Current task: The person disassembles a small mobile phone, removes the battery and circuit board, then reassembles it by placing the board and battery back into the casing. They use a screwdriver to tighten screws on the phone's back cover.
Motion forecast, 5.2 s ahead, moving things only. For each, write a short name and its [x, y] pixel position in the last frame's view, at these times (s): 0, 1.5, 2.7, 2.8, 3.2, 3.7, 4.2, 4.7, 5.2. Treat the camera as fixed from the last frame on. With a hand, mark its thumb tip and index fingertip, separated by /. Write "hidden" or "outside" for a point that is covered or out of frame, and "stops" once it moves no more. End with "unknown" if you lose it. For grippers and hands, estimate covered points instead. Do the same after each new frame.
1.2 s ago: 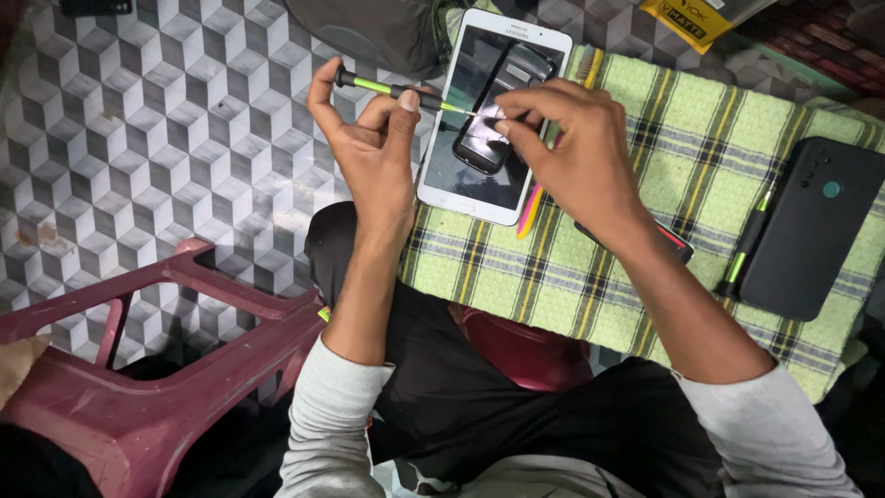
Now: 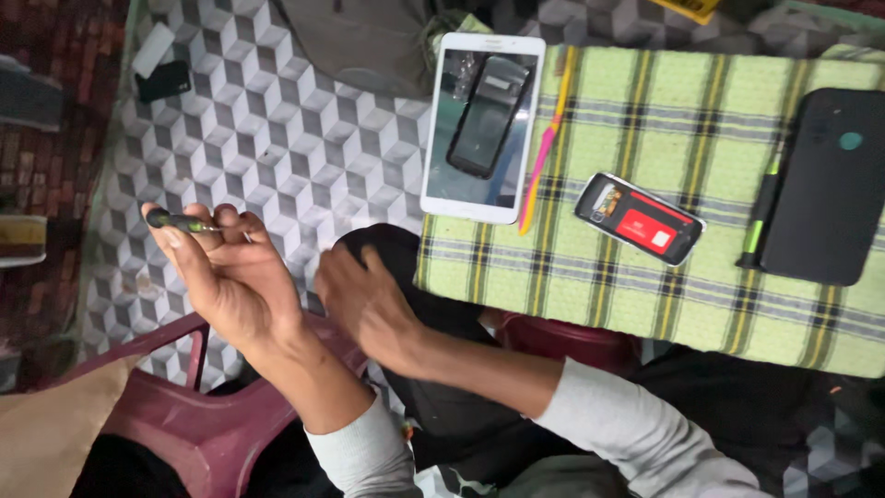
black and green precision screwdriver: [194, 224] [334, 222] [531, 216] [532, 215] [542, 214] [546, 212] [550, 210] [560, 214] [574, 200]
left hand: [175, 241]/[156, 217] [334, 228]/[257, 191] [534, 227]/[503, 202] [536, 227]/[506, 204] [542, 225]/[520, 204] [545, 224]/[525, 201] [549, 221]/[532, 196] [558, 222]/[554, 202] [576, 209]/[570, 186]
right hand: [342, 300]/[334, 278] [393, 351]/[399, 340] [625, 251]/[693, 185] [620, 251]/[687, 186] [621, 249]/[681, 186] [617, 252]/[679, 189] [617, 253]/[677, 190] [616, 252]/[677, 186] [625, 249]/[679, 187]

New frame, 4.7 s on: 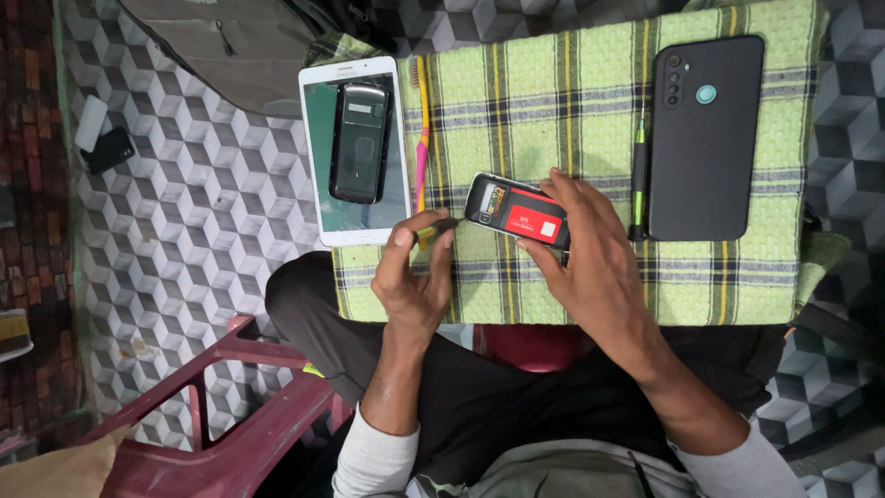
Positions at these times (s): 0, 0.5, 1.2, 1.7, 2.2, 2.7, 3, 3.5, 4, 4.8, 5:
black and green precision screwdriver: [431, 231] [434, 217] [427, 218] [429, 220] [437, 215] [443, 216] [443, 221] [446, 227] [431, 221] [430, 229] [435, 230]
left hand: [447, 233]/[404, 228] [455, 219]/[408, 212] [459, 226]/[400, 214] [463, 220]/[408, 216] [470, 216]/[417, 210] [465, 216]/[421, 214] [459, 226]/[427, 215] [457, 229]/[425, 226] [456, 219]/[417, 221] [451, 221]/[407, 232] [454, 227]/[421, 234]

